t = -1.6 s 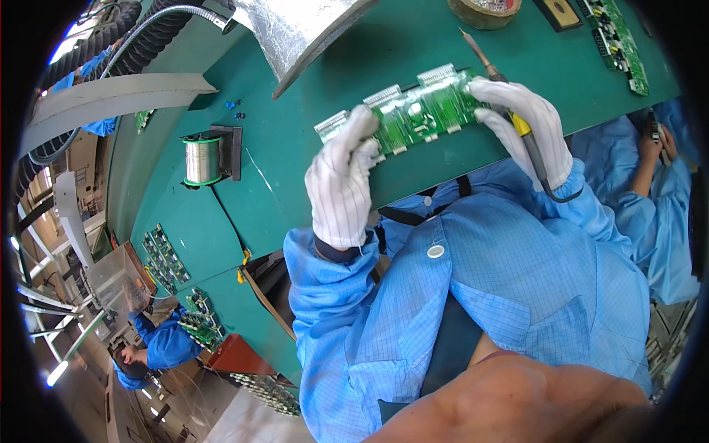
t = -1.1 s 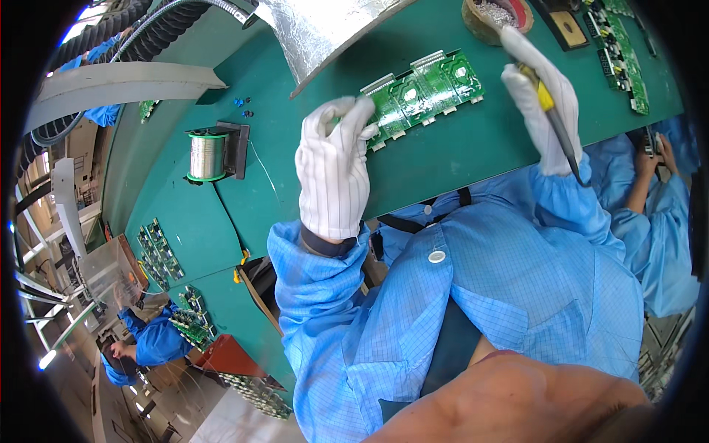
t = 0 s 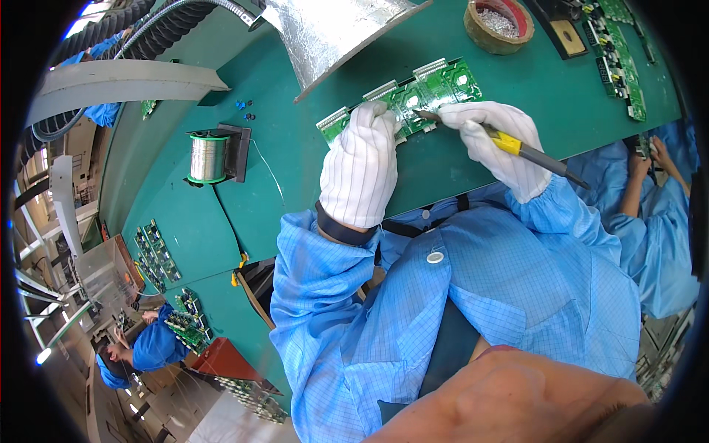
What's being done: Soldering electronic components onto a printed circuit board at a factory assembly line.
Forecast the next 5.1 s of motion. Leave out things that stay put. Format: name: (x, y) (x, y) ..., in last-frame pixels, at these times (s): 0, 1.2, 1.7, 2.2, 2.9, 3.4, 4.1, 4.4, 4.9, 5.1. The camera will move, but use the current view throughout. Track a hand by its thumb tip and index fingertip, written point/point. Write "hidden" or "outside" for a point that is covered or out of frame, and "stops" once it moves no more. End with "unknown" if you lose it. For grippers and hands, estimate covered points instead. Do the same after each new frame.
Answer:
soldering iron with yellow and grey handle: (502, 141) (553, 114) (526, 126) (526, 119) (523, 118) (533, 126) (524, 129) (519, 132) (495, 148) (454, 171)
green three-section circuit board: (401, 107) (393, 151) (169, 268) (181, 262) (183, 256) (169, 234) stops
green three-section circuit board: (163, 251) (163, 251) (163, 251) (163, 251) (163, 251) (158, 236) (155, 231) (153, 260) (393, 223) (457, 248)
left hand: (388, 129)/(387, 119) (373, 180)/(346, 149) (180, 310)/(183, 280) (180, 290)/(197, 273) (197, 256)/(203, 275) (168, 240)/(169, 255) (169, 235)/(168, 244) (160, 277)/(165, 275) (275, 228)/(275, 211) (349, 138)/(338, 127)
right hand: (461, 123)/(453, 114) (537, 101)/(513, 64) (505, 110)/(487, 90) (501, 106)/(486, 86) (498, 105)/(484, 86) (510, 110)/(500, 91) unknown

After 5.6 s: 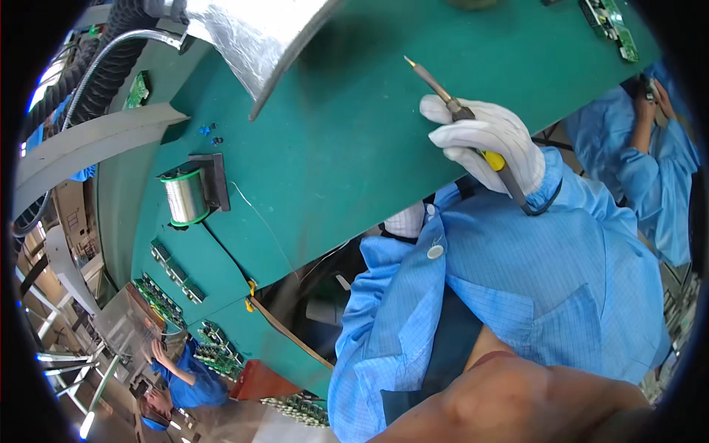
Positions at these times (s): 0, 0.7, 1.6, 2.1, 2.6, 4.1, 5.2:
soldering iron with yellow and grey handle: (482, 144) (472, 146) (602, 105) (584, 230) (413, 231) (579, 106) (561, 37)
green three-section circuit board: (425, 299) (358, 337) (527, 138) (570, 213) (409, 168) (465, 119) (473, 120)
left hand: (395, 203)/(403, 186) (301, 320)/(286, 305) (334, 200)/(297, 160) (462, 258)/(430, 157) (375, 223)/(382, 201) (399, 166)/(392, 117) (394, 168)/(385, 162)
right hand: (447, 154)/(433, 136) (441, 146)/(431, 134) (569, 97)/(580, 69) (523, 298)/(552, 234) (401, 253)/(374, 253) (540, 104)/(554, 81) (538, 28)/(508, 12)

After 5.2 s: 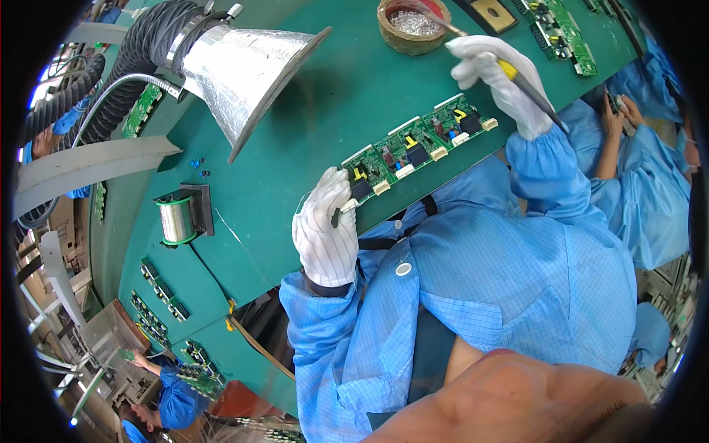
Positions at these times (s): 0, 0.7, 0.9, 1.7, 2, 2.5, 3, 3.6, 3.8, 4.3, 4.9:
soldering iron with yellow and grey handle: (501, 64) (512, 137) (520, 136) (516, 154) (516, 160) (506, 159) (513, 106) (494, 95) (442, 157) (449, 147) (446, 135)
green three-section circuit board: (415, 150) (417, 161) (414, 162) (420, 167) (417, 172) (413, 169) (404, 151) (392, 143) stops
thin piece of solder wire: (301, 203) (301, 216) (293, 221) hidden hidden hidden hidden hidden hidden (267, 205) (275, 198)
left hand: (351, 195)/(342, 189) (357, 209)/(344, 183) (350, 216)/(329, 183) (336, 224)/(330, 210) (357, 229)/(350, 212) (377, 242)/(348, 214) (345, 180)/(318, 160) (300, 188)/(290, 169) (312, 177)/(307, 162) (331, 161)/(325, 146) (335, 153)/(338, 138)
right hand: (475, 60)/(453, 48) (486, 142)/(488, 124) (494, 137)/(495, 121) (491, 145)/(491, 138) (489, 149)/(490, 146) (481, 151)/(484, 145) (473, 102)/(483, 78) (455, 84)/(448, 41) (411, 167)/(398, 138) (412, 133)/(397, 129) (403, 131)/(396, 127)

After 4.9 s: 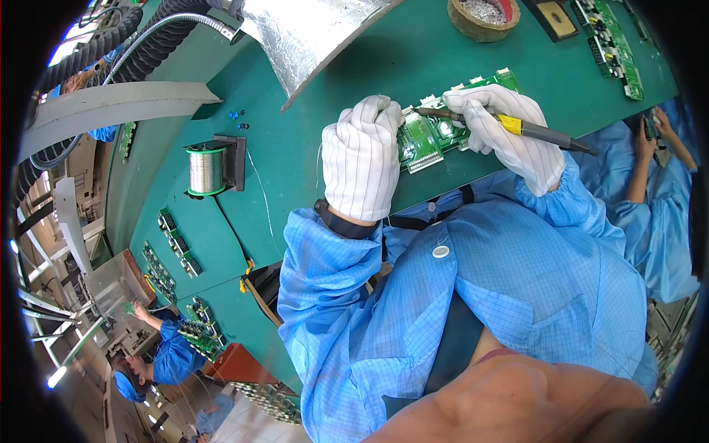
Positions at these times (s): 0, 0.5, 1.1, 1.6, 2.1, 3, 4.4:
soldering iron with yellow and grey handle: (504, 124) (505, 127) (572, 98) (503, 143) (506, 141) (490, 96) (471, 165)
green three-section circuit board: (452, 120) (452, 120) (452, 120) (452, 120) (452, 120) (427, 101) (430, 98)
left hand: (388, 122)/(394, 108) (391, 123)/(396, 108) (372, 134)/(371, 124) (388, 124)/(396, 106) (384, 123)/(392, 107) (350, 135)/(353, 123) (355, 139)/(351, 143)
right hand: (464, 111)/(454, 107) (466, 108)/(459, 111) (548, 63)/(539, 45) (470, 119)/(455, 109) (469, 120)/(454, 109) (457, 81)/(439, 58) (429, 152)/(418, 139)

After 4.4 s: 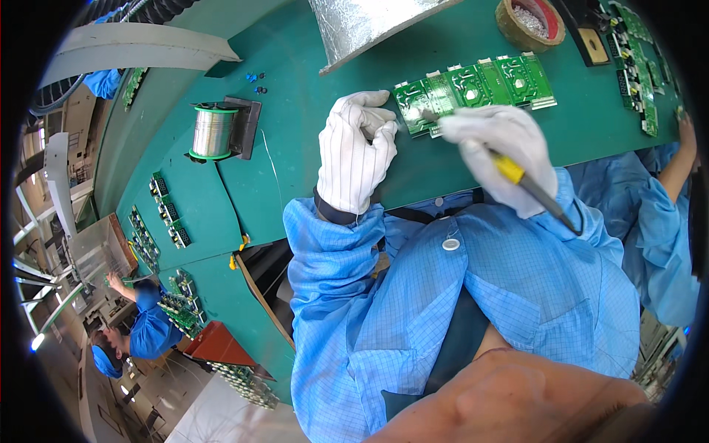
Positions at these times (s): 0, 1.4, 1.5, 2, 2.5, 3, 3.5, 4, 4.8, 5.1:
soldering iron with yellow and grey handle: (504, 166) (532, 130) (534, 128) (537, 131) (518, 125) (514, 123) (518, 122) (519, 124) (558, 108) (602, 82)
green three-section circuit board: (474, 93) (468, 82) stops
thin piece of solder wire: hidden hidden hidden hidden (331, 174) (332, 167) (334, 161) (335, 159) (333, 162) (340, 163)
left hand: (383, 121)/(378, 124) (392, 103)/(384, 103) (389, 100)/(380, 103) (414, 121)/(402, 111) (410, 133)/(400, 124) (414, 129)/(403, 119) (418, 129)/(408, 118) (420, 124)/(410, 114) (415, 127)/(406, 121) (429, 127)/(419, 122)
right hand: (463, 146)/(456, 131) (512, 107)/(493, 92) (514, 103)/(494, 87) (507, 107)/(496, 90) (478, 125)/(472, 109) (476, 127)/(469, 110) (482, 126)/(477, 107) (484, 126)/(479, 111) (528, 92)/(517, 74) (580, 59)/(575, 32)

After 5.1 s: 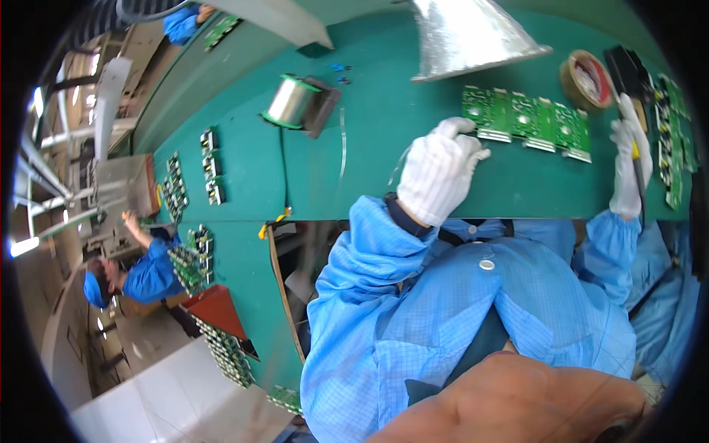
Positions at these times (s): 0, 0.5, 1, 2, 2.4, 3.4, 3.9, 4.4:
soldering iron with yellow and grey handle: (635, 146) (601, 175) (566, 180) (631, 159) (605, 167) (553, 195) (554, 194) hidden
thin piece of solder wire: (398, 166) (405, 172) (400, 179) (399, 176) (400, 169) (472, 161) (478, 167) (479, 168)
left hand: (482, 154)/(474, 148) (481, 162)/(475, 158) (478, 171)/(471, 165) (474, 169)/(468, 166) (471, 162)/(467, 153) (463, 169)/(458, 159) (467, 174)/(462, 167) (467, 177)/(463, 169)
right hand: (619, 122)/(620, 97) (579, 144)/(569, 122) (539, 160)/(535, 154) (619, 129)/(616, 109) (598, 144)/(586, 118) (532, 174)/(523, 161) (534, 176)/(528, 162) unknown

